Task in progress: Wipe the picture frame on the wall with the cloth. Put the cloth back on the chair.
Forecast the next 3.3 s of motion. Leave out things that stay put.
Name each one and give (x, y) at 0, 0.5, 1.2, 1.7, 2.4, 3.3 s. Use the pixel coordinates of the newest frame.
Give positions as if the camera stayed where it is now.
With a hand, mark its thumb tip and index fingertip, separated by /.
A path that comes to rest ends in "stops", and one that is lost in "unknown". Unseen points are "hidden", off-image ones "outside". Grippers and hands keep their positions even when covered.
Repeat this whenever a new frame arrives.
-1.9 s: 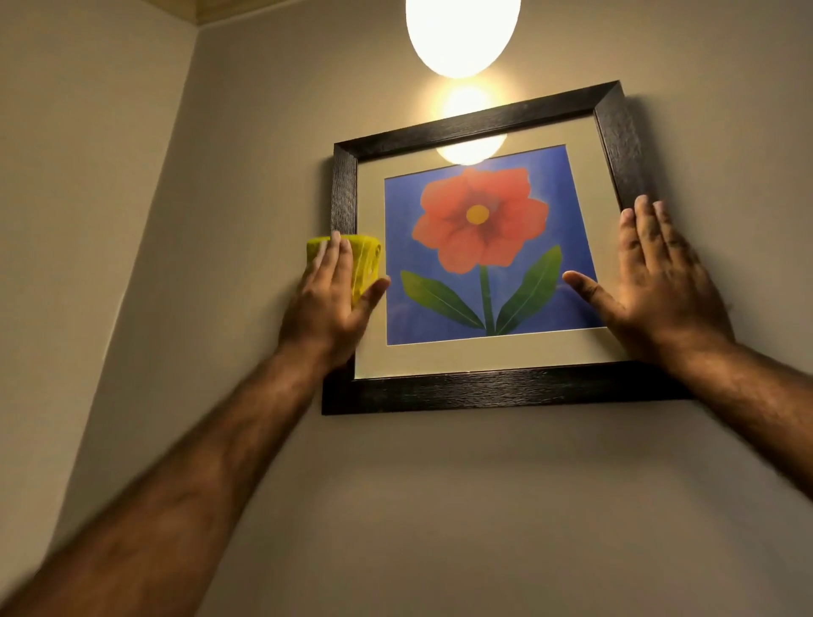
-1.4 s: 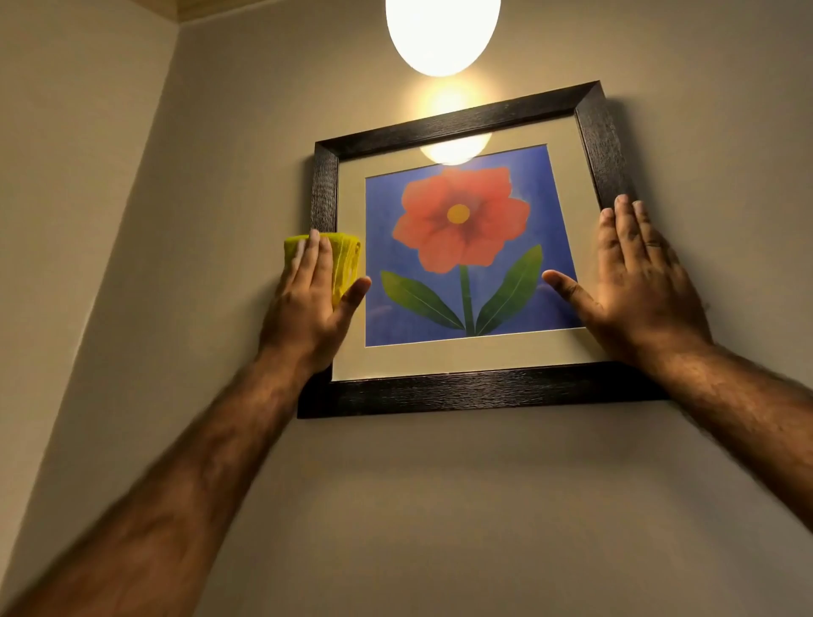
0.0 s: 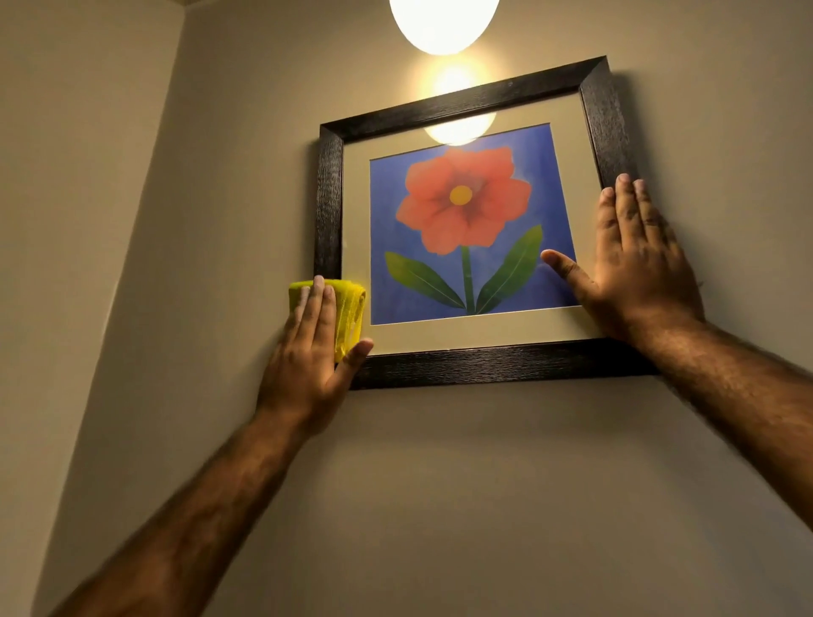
folded yellow cloth: (329, 315) (331, 246) (326, 289) (296, 318) outside hidden
left hand: (364, 328)/(328, 277) (371, 263)/(325, 223) (322, 272)/(311, 235) (273, 307)/(262, 293) outside unknown
right hand: (552, 251)/(622, 186) (551, 250)/(621, 186) (555, 247)/(622, 184) (464, 277)/(491, 217) outside unknown

